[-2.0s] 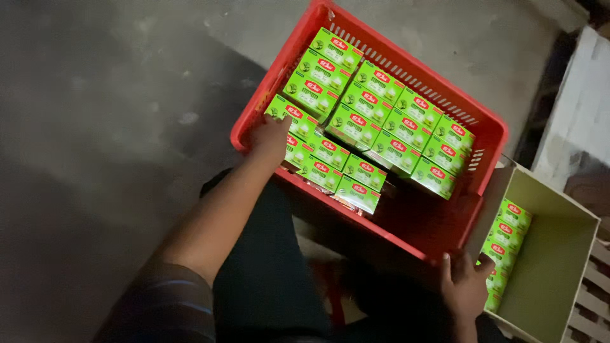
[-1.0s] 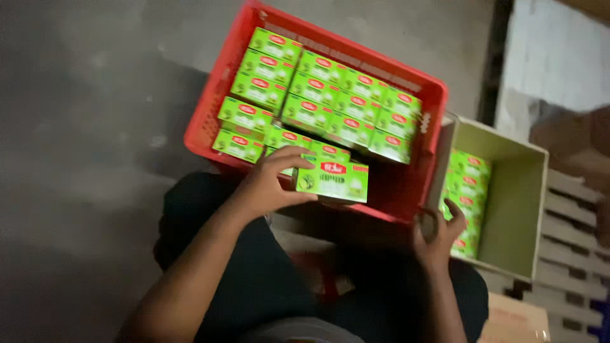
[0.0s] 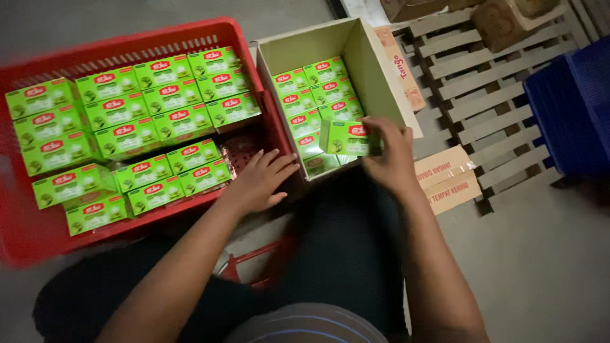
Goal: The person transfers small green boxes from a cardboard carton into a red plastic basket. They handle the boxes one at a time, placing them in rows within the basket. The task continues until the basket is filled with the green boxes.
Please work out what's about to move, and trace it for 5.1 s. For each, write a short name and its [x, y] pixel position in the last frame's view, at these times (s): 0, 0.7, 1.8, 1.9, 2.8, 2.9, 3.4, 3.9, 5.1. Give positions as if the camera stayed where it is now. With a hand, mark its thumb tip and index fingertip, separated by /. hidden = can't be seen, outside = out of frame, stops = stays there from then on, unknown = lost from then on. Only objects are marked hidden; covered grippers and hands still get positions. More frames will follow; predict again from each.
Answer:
green tea box: [350, 137] [315, 160] [315, 161] [327, 159] stops
green tea box: [68, 186] [68, 186] [68, 186] [68, 186] [68, 186] [68, 186] [68, 186] [85, 182] [202, 201]
left hand: [285, 196]/[296, 167] [286, 186]/[292, 157] [286, 180]/[294, 155] [285, 181]/[293, 156] [218, 191]/[214, 189] [185, 198]/[184, 194] [73, 213]/[64, 205] [67, 217]/[54, 184] [184, 236]/[165, 211]
right hand: [365, 160]/[363, 123] [336, 170]/[321, 145] [326, 150]/[316, 143] [331, 141]/[322, 135] [277, 169]/[281, 145] [282, 168]/[282, 145] [307, 159]/[294, 138] [314, 154]/[302, 133] [266, 191]/[259, 160]

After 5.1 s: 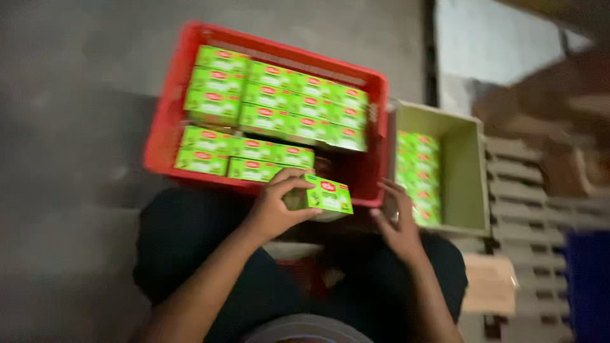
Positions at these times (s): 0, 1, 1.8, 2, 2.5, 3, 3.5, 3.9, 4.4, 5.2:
green tea box: [328, 194] [446, 202] [429, 219] [425, 221] [427, 223] [442, 220] stops
left hand: [317, 213]/[311, 188] [375, 220]/[405, 188] [372, 218]/[401, 192] [372, 216]/[400, 192] [372, 216]/[397, 194] [376, 213]/[402, 192] [376, 215]/[403, 190] [364, 217]/[368, 182] [270, 170]/[269, 158] [255, 144]/[255, 107]
right hand: [372, 213]/[380, 186] [469, 213]/[470, 193] [457, 218]/[447, 208] [449, 214]/[441, 209] [448, 213]/[439, 209] [432, 218]/[410, 205] [433, 231]/[427, 226] [411, 220]/[414, 202] [365, 210]/[360, 198] [369, 211]/[363, 198]

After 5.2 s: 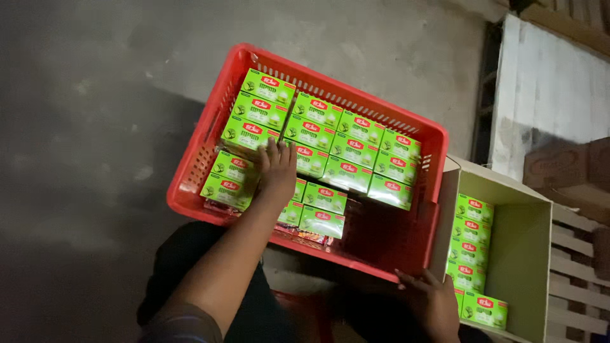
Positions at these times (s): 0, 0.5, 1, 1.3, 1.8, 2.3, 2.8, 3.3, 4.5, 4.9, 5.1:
green tea box: [307, 159] [307, 168] [326, 192] [369, 282] [462, 340] [511, 305] [453, 271] [444, 272] [452, 275] stops
left hand: [286, 183]/[293, 144] [278, 168]/[293, 146] [315, 212]/[311, 180] [347, 304]/[348, 265] outside/[439, 300] [416, 313]/[449, 278] [419, 314]/[447, 271] [420, 311]/[448, 270] [419, 312]/[450, 271] [416, 300]/[420, 285] [384, 274]/[390, 263]
right hand: [401, 289]/[397, 271] [399, 290]/[394, 272] [398, 291]/[395, 274] [400, 318]/[420, 279] outside/[493, 335] [511, 334]/[545, 311] [462, 294]/[470, 267] [454, 302]/[455, 259] [500, 316]/[489, 292] [468, 325]/[466, 305] [441, 322]/[452, 290]

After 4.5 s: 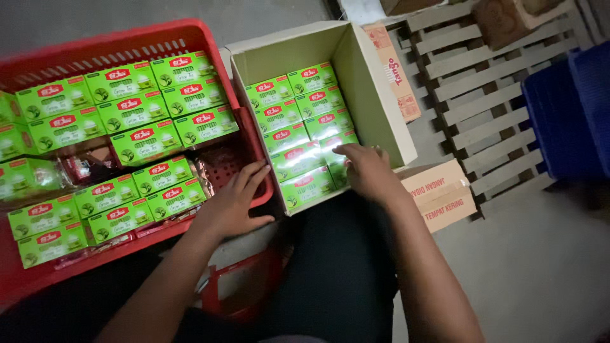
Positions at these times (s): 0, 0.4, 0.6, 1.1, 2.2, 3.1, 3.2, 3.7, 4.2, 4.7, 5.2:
green tea box: [146, 142] [146, 142] [146, 142] [146, 142] [122, 160] [282, 229] [311, 206] [342, 144] [337, 150] [333, 153] [336, 148]
left hand: [270, 223]/[271, 168] [252, 218]/[249, 203] [202, 220]/[201, 207] [133, 174]/[110, 155] [124, 192]/[82, 151] [271, 274]/[256, 209] [275, 256]/[264, 198] [274, 226]/[278, 176] stops
right hand: [350, 169]/[333, 155] [316, 202]/[306, 186] [280, 222]/[264, 190] [263, 215]/[255, 206] [262, 210]/[253, 202] [307, 253]/[285, 211] [333, 230]/[321, 193] [358, 155]/[351, 135] [346, 161]/[340, 143] [336, 163]/[338, 143] [348, 153]/[340, 136]

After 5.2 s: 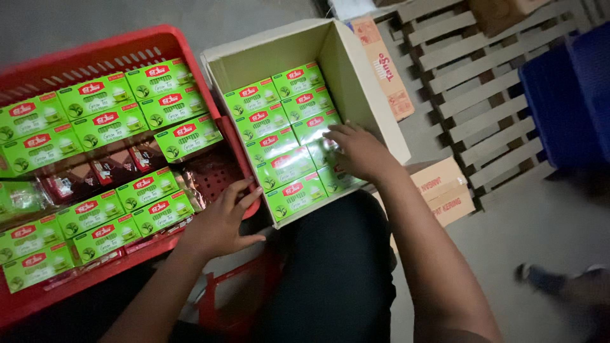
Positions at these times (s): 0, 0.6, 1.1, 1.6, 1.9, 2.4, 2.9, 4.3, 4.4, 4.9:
green tea box: [322, 152] [335, 144] stops
green tea box: [188, 137] [188, 137] [188, 137] [187, 139] [178, 146] [138, 203] [195, 267] [267, 136] [263, 137] [255, 141]
left hand: [262, 240]/[262, 187] [233, 235]/[230, 224] [159, 181]/[151, 163] [172, 164]/[150, 135] [176, 175]/[151, 143] [139, 245]/[102, 194] [189, 297]/[164, 238] [249, 215]/[250, 173] stops
right hand: [334, 158]/[325, 141] [261, 200]/[253, 178] [234, 195]/[247, 157] [229, 193]/[240, 158] [221, 196]/[235, 161] [230, 197]/[242, 160] [249, 287]/[212, 231] [292, 151]/[272, 123] [287, 154]/[266, 124] [266, 175]/[254, 128]

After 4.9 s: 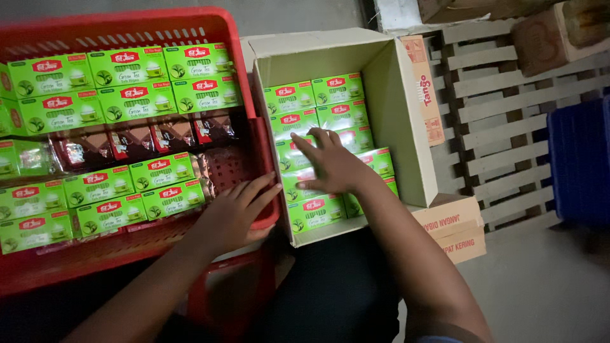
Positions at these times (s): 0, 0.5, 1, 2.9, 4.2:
green tea box: [13, 159] [13, 159] [13, 159] [70, 142] [290, 255]
left hand: [271, 225]/[282, 185] [272, 225]/[283, 186] [271, 227]/[283, 186] outside [260, 334]/[252, 256]
right hand: [296, 188]/[293, 136] [289, 176]/[282, 140] [348, 177]/[345, 155] [317, 161]/[333, 145] [310, 326]/[305, 284]

